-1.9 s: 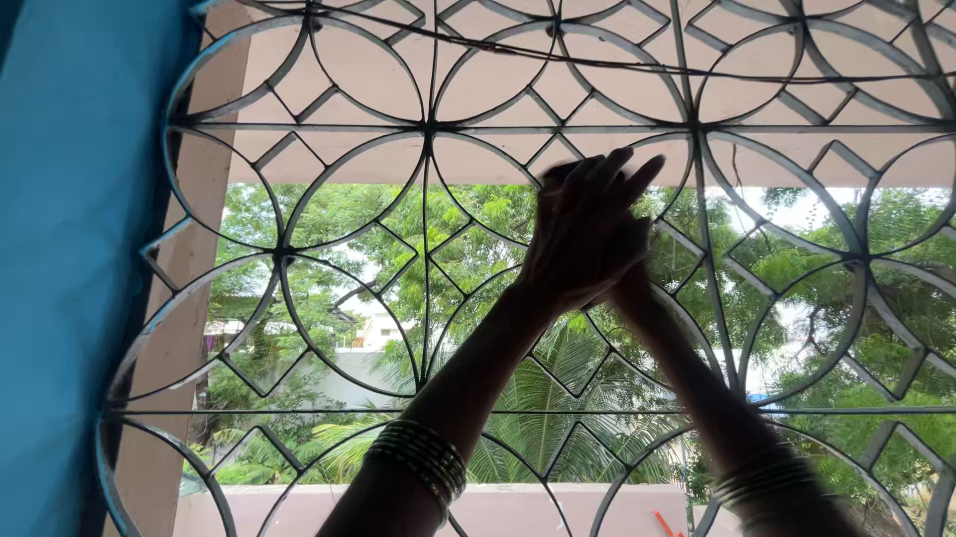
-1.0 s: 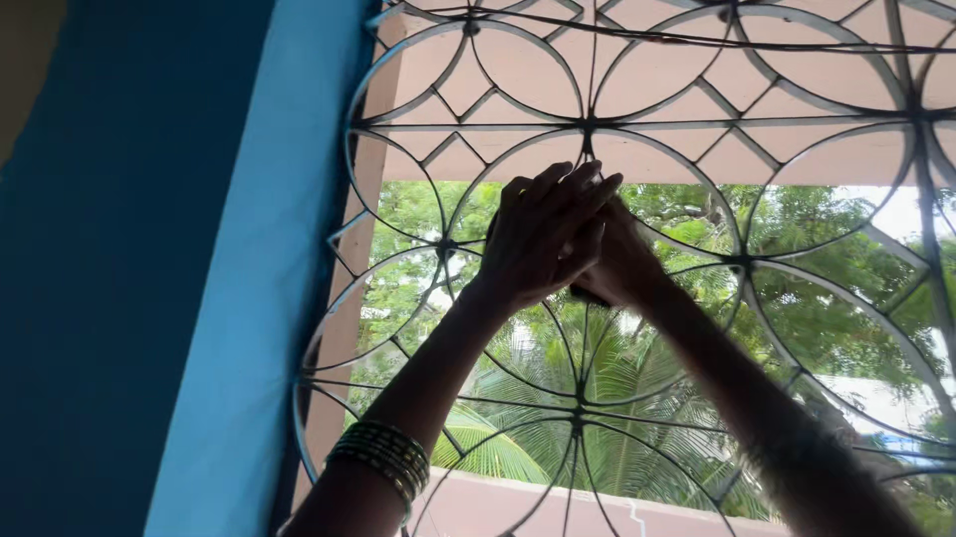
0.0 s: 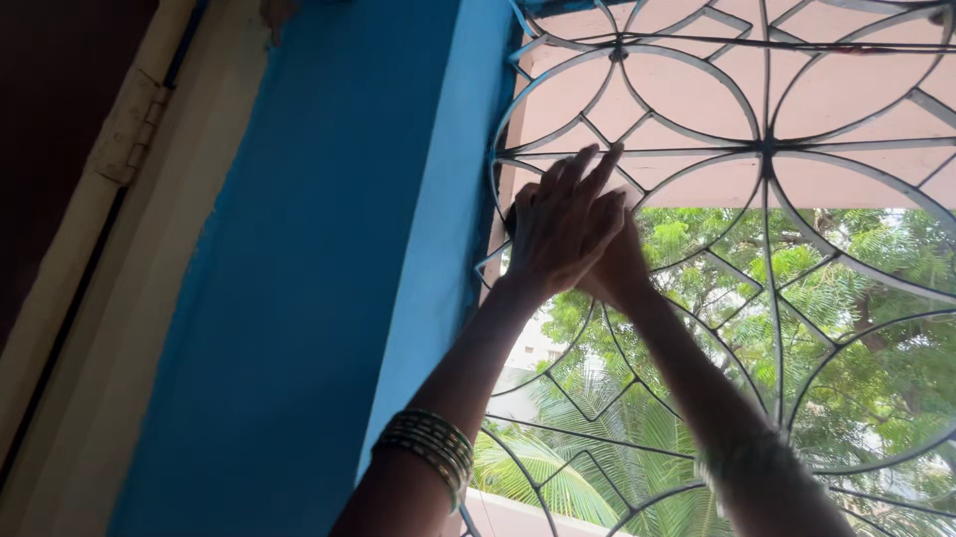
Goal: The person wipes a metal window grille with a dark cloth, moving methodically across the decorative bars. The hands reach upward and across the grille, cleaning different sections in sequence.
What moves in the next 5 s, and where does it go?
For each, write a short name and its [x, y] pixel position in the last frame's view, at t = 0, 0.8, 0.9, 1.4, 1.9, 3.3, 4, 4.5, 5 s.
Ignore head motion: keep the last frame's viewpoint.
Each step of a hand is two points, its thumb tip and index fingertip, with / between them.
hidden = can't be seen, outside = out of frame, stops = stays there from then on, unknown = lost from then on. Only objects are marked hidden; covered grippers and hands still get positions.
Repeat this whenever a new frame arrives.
dark cloth with red polka-dot bows: [541, 216] [516, 191] [540, 184] [617, 271] [752, 259] [916, 303] outside outside outside
left hand: [619, 210]/[613, 150] [538, 217]/[519, 170] [544, 216]/[518, 167] [587, 191]/[568, 202] [674, 202]/[657, 173] [789, 229]/[755, 203] [918, 247]/[829, 217] [909, 227]/[897, 220] [828, 244]/[816, 199]
right hand: [558, 236]/[569, 198] [511, 208]/[524, 189] [526, 201]/[530, 186] [579, 278]/[579, 250] [835, 220]/[831, 206] outside [931, 215]/[930, 191] outside [871, 325]/[895, 270]

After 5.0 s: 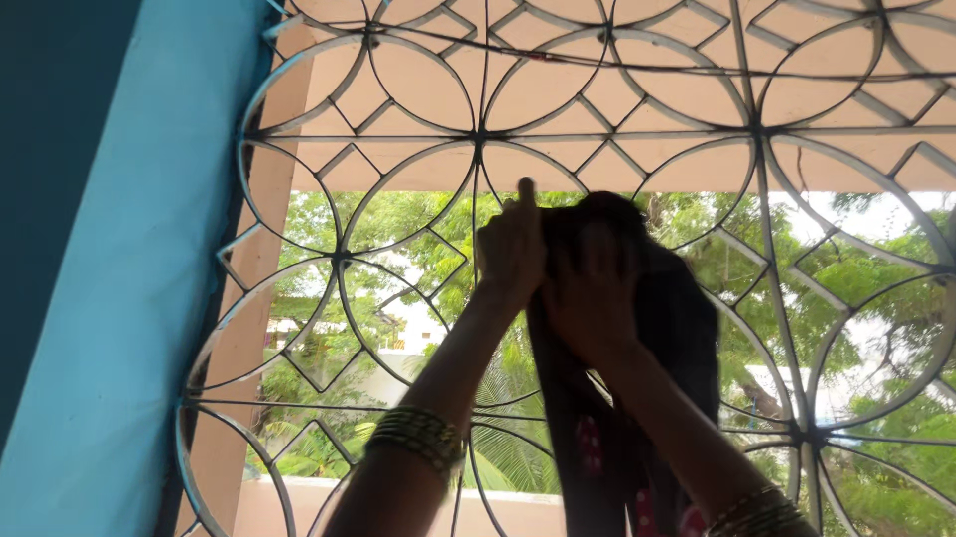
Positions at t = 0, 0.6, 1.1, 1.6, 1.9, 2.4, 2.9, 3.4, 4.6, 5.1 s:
dark cloth with red polka-dot bows: [635, 343] [629, 326] [618, 351] [544, 355] [514, 340] [436, 328] [396, 348] [392, 360] [401, 388] [432, 436]
left hand: [529, 218]/[519, 180] [640, 261]/[656, 204] [611, 316]/[618, 258] [530, 311]/[516, 253] [505, 289]/[489, 238] [427, 267]/[412, 214] [358, 290]/[338, 233] [305, 234]/[290, 200] [399, 306]/[401, 262] [419, 375]/[418, 325]
right hand: [544, 282]/[556, 237] [614, 242]/[602, 194] [632, 323]/[629, 266] [520, 277]/[524, 239] [492, 244]/[493, 213] [413, 234]/[410, 196] [338, 272]/[337, 228] [307, 232]/[308, 216] [403, 323]/[400, 271] [441, 387]/[435, 351]

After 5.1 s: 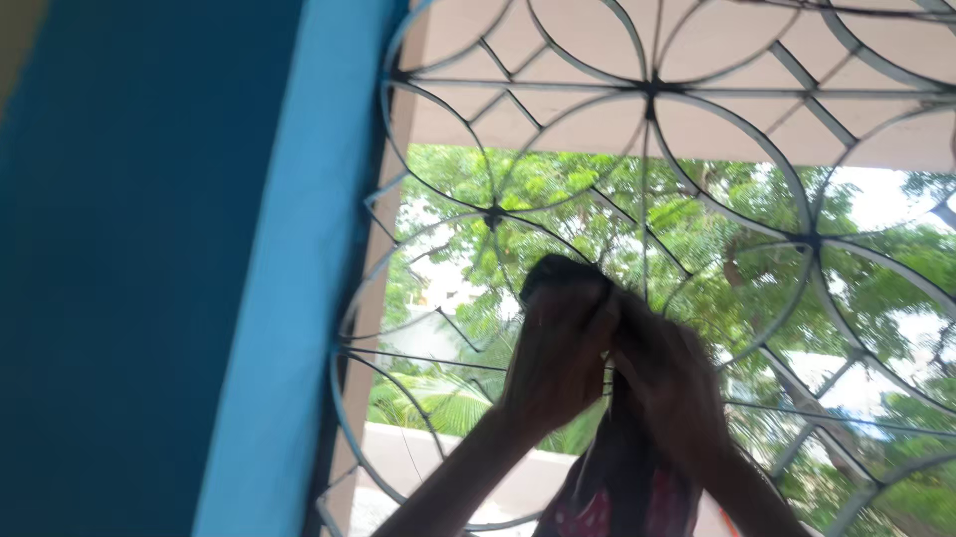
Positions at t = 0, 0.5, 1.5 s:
dark cloth with red polka-dot bows: [620, 410] [670, 450] [729, 484]
left hand: [606, 346]/[616, 294] [673, 408]/[654, 336] [753, 503]/[753, 431]
right hand: [617, 359]/[612, 321] [662, 400]/[646, 356] [755, 496]/[738, 455]

